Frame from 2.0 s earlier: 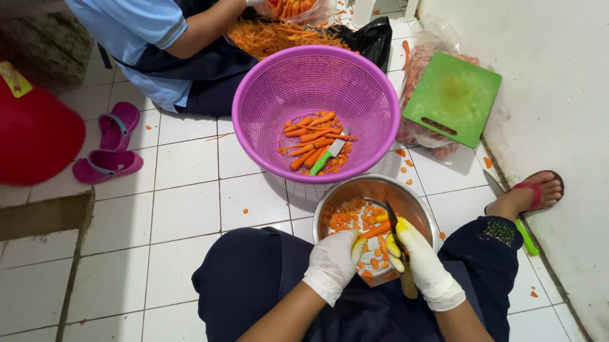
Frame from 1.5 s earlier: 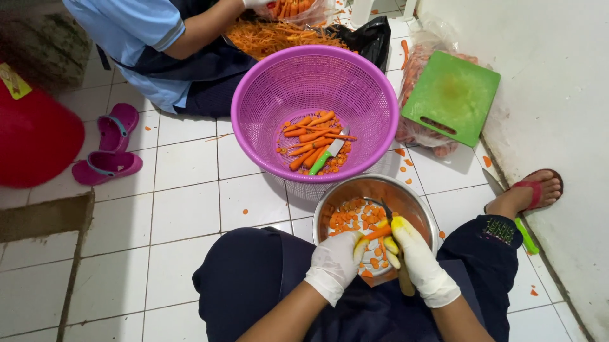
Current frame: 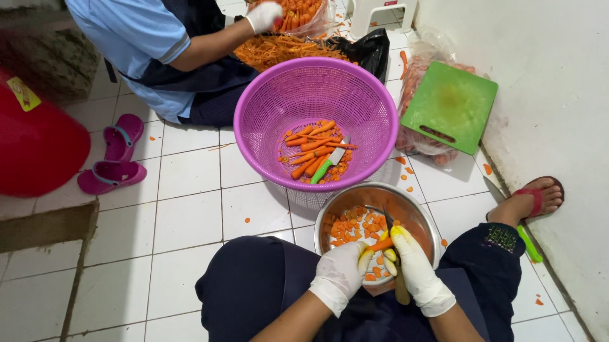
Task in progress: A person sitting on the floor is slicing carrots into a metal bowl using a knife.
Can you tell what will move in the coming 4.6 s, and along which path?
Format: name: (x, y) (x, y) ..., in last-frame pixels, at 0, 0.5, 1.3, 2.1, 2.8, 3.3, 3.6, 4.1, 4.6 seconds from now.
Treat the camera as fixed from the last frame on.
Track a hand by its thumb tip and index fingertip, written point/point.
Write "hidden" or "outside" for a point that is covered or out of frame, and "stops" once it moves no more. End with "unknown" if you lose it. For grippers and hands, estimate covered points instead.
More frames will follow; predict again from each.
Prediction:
right hand: (398, 234)/(390, 237) (398, 234)/(386, 243) (395, 236)/(379, 241) (393, 236)/(374, 240) (393, 236)/(378, 245) (391, 238)/(378, 245) (390, 236)/(377, 235) (402, 233)/(388, 242) (399, 233)/(389, 241)

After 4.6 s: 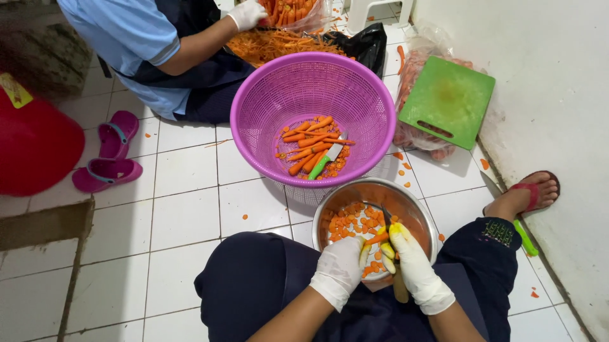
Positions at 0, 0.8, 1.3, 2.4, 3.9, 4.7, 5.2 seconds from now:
wooden-handled knife: (394, 253) (394, 252) (389, 256) (387, 256) (393, 261) (362, 245) (379, 277)
left hand: (364, 247)/(359, 248) (366, 247)/(360, 250) (368, 250)/(363, 252) (376, 245)/(369, 249) (380, 244)/(375, 242) (265, 150)/(262, 148) (353, 153)/(353, 151)
right hand: (398, 229)/(388, 237) (398, 230)/(387, 240) (392, 237)/(377, 239) (391, 235)/(381, 241) (391, 240)/(381, 236) (353, 264)/(362, 234) (518, 260)/(518, 269)

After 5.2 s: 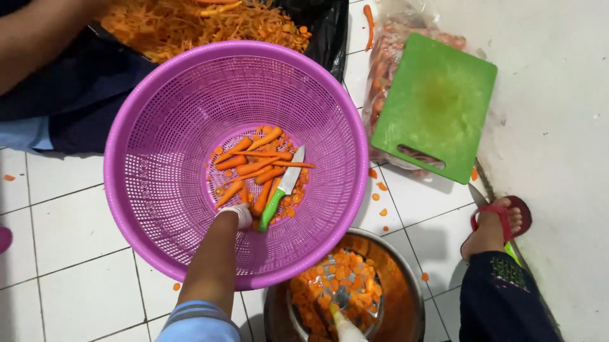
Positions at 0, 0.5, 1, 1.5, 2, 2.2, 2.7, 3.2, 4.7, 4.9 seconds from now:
wooden-handled knife: (339, 306) (315, 283) (334, 257) outside (345, 340) (302, 311) (278, 201) (356, 268) (372, 300) (371, 300)
thick carrot: hidden hidden (205, 306) (315, 339) (313, 338) (291, 322) (230, 279) (316, 283) (337, 291) (330, 294)
left hand: (261, 192)/(259, 186) (231, 221)/(224, 212) (212, 337)/(205, 292) outside/(301, 333) outside/(306, 329) (314, 332)/(295, 305) (236, 282)/(243, 270) (327, 303)/(309, 275) (340, 314)/(325, 289) (334, 319)/(325, 283)
right hand: (452, 236)/(451, 242) (325, 305)/(320, 281) (329, 254)/(315, 243) outside/(319, 320) (336, 340)/(318, 310) (297, 315)/(285, 306) (238, 182)/(232, 173) (348, 265)/(338, 247) (372, 280)/(348, 273) (354, 290)/(355, 269)

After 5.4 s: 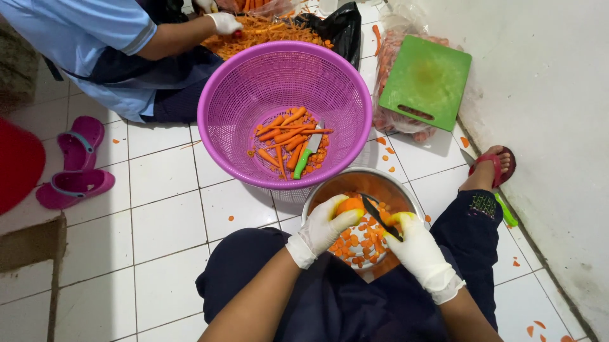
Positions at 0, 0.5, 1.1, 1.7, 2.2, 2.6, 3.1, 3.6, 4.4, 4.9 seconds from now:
wooden-handled knife: (392, 231) (404, 244) (367, 240) (353, 244) (362, 236) (362, 230) (351, 227) (382, 232) (470, 220) (405, 241)
thick carrot: (350, 208) (352, 216) (351, 230) (344, 237) (346, 224) (346, 224) (343, 230) (361, 215) (372, 206) (371, 228)
left hand: (355, 217)/(357, 208) (329, 213)/(360, 208) (363, 260)/(356, 218) (362, 250)/(348, 231) (366, 245)/(345, 217) (374, 247)/(333, 222) (370, 253)/(330, 221) (371, 234)/(345, 219) (372, 225)/(368, 204) (371, 240)/(362, 224)
right hand: (389, 240)/(392, 225) (403, 232)/(391, 225) (370, 257)/(372, 240) (352, 260)/(356, 258) (363, 252)/(363, 233) (361, 251)/(360, 249) (355, 256)/(353, 251) (374, 239)/(370, 243) (484, 209)/(450, 177) (410, 220)/(390, 210)

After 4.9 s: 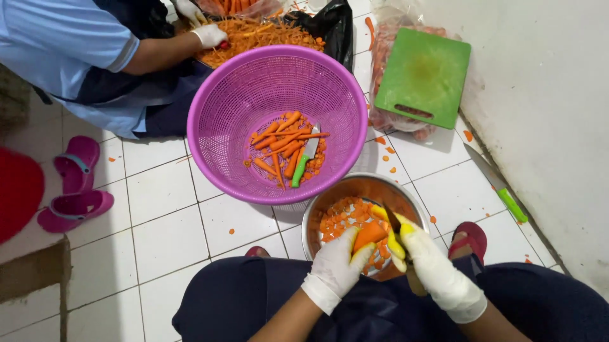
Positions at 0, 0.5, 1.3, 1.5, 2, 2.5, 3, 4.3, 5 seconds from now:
wooden-handled knife: (403, 249) (393, 244) (377, 218) (378, 226) (375, 220) (372, 214) (371, 216) hidden hidden
thick carrot: (368, 236) (367, 228) (362, 223) stops
left hand: (368, 249)/(359, 232) (367, 243)/(356, 227) (364, 235)/(354, 221) (362, 234)/(352, 222) (363, 236)/(352, 228) (363, 235)/(350, 222) (361, 233)/(349, 223) (363, 239)/(353, 229) (363, 236)/(353, 222)
right hand: (407, 226)/(387, 216) (388, 228)/(372, 210) (380, 215)/(369, 209) (378, 223)/(364, 208) (371, 223)/(361, 215) (377, 218)/(364, 213) (372, 225)/(362, 211) (368, 221)/(360, 215) (368, 216)/(361, 212)

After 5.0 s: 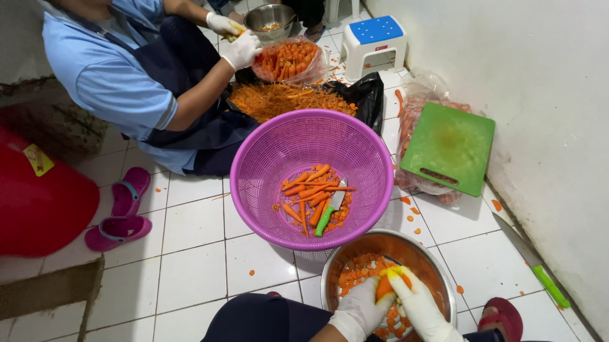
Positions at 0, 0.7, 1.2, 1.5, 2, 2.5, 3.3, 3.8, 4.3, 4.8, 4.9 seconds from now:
wooden-handled knife: hidden hidden (388, 266) (392, 266) (398, 266) (394, 266) (392, 265) (392, 263) (389, 265) (403, 266) (402, 272)
thick carrot: (384, 286) (382, 288) (382, 281) (379, 278) (389, 291) (379, 278) (384, 286) (382, 286) (375, 277) stops
left hand: (390, 299)/(379, 282) (386, 299)/(379, 285) (383, 294)/(379, 280) (383, 288)/(372, 272) (393, 302)/(384, 283) (383, 290)/(374, 276) (385, 299)/(377, 285) (382, 297)/(379, 289) (374, 291)/(365, 284) stops
right hand: (396, 278)/(388, 273) (391, 280)/(383, 274) (393, 272)/(384, 273) (395, 276)/(386, 265) (392, 272)/(388, 276) (395, 279)/(386, 269) (396, 271)/(394, 265) (392, 274)/(392, 267) (395, 276)/(395, 265) (403, 284)/(404, 267) (402, 284)/(404, 272)

